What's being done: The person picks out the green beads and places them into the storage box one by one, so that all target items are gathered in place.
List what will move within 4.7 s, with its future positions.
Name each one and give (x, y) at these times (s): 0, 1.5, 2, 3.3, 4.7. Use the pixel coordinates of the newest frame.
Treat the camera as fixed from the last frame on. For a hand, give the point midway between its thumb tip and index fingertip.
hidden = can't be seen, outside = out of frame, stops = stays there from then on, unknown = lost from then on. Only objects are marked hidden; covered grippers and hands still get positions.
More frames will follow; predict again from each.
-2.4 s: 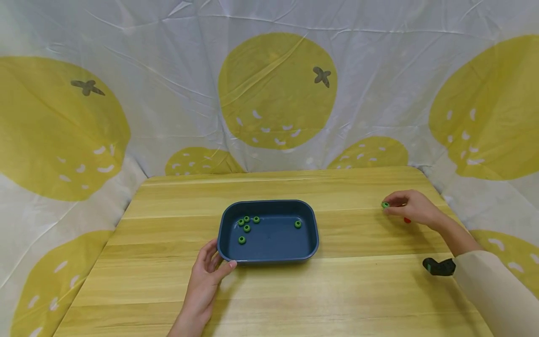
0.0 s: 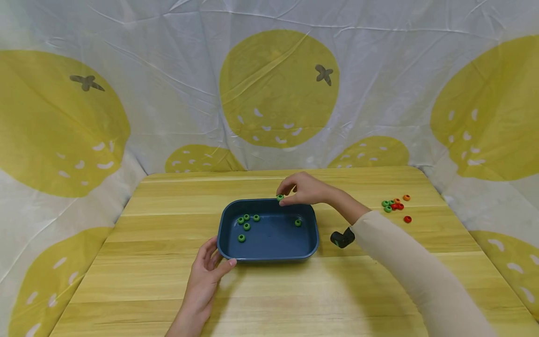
green bead: (280, 198) (281, 243) stops
right hand: (274, 202) (256, 207) (280, 203) (348, 195) (382, 206)

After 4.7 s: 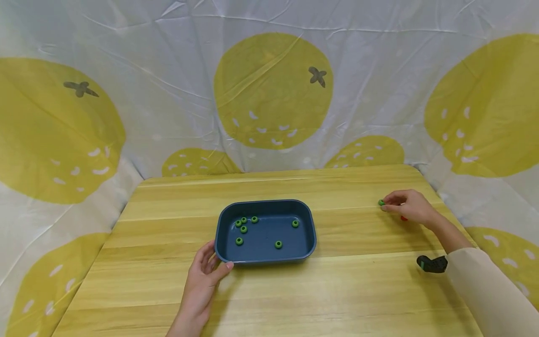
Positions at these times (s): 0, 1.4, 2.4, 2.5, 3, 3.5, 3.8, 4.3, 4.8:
green bead: hidden (382, 202) (359, 193) (356, 192) (337, 191) (317, 188) (305, 188) (282, 188) (266, 192)
right hand: (378, 206) (376, 204) (354, 193) (350, 193) (332, 192) (313, 189) (300, 189) (280, 190) (262, 193)

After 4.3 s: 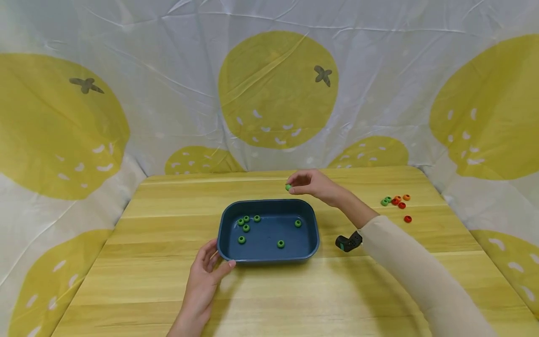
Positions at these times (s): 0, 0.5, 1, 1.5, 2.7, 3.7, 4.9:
green bead: (288, 186) (272, 191) (255, 198) (261, 234) stops
right hand: (283, 189) (265, 192) (248, 198) (245, 203) (283, 196) (347, 185) (382, 194)

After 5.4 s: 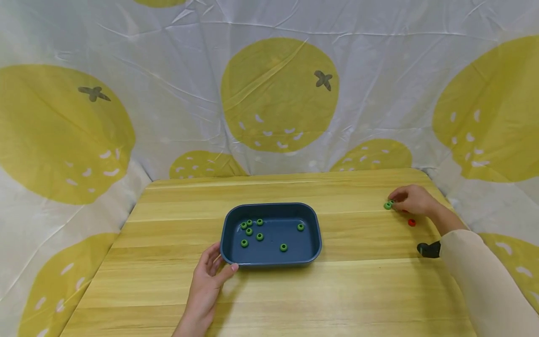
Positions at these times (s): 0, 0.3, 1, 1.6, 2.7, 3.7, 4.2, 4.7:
green bead: (392, 203) (392, 204) (389, 200) (366, 196) (331, 195) (295, 197) (280, 198) (262, 199)
right hand: (385, 205) (385, 206) (382, 203) (360, 197) (324, 198) (288, 200) (272, 202) (256, 203)

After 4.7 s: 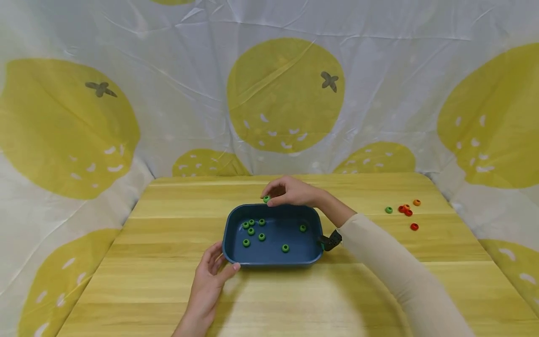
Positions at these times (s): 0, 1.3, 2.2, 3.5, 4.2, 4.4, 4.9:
green bead: (266, 198) (257, 224) stops
right hand: (260, 202) (275, 201) (314, 197) (380, 202) (381, 208) stops

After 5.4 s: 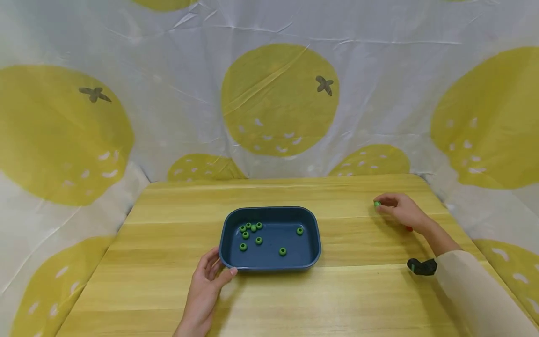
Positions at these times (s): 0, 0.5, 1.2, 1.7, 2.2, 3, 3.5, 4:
green bead: (377, 203) (358, 197) (338, 195) (322, 195) (306, 194) (286, 200) (272, 204) (257, 211)
right hand: (370, 204) (351, 198) (331, 197) (315, 196) (299, 196) (277, 203) (264, 207) (249, 214)

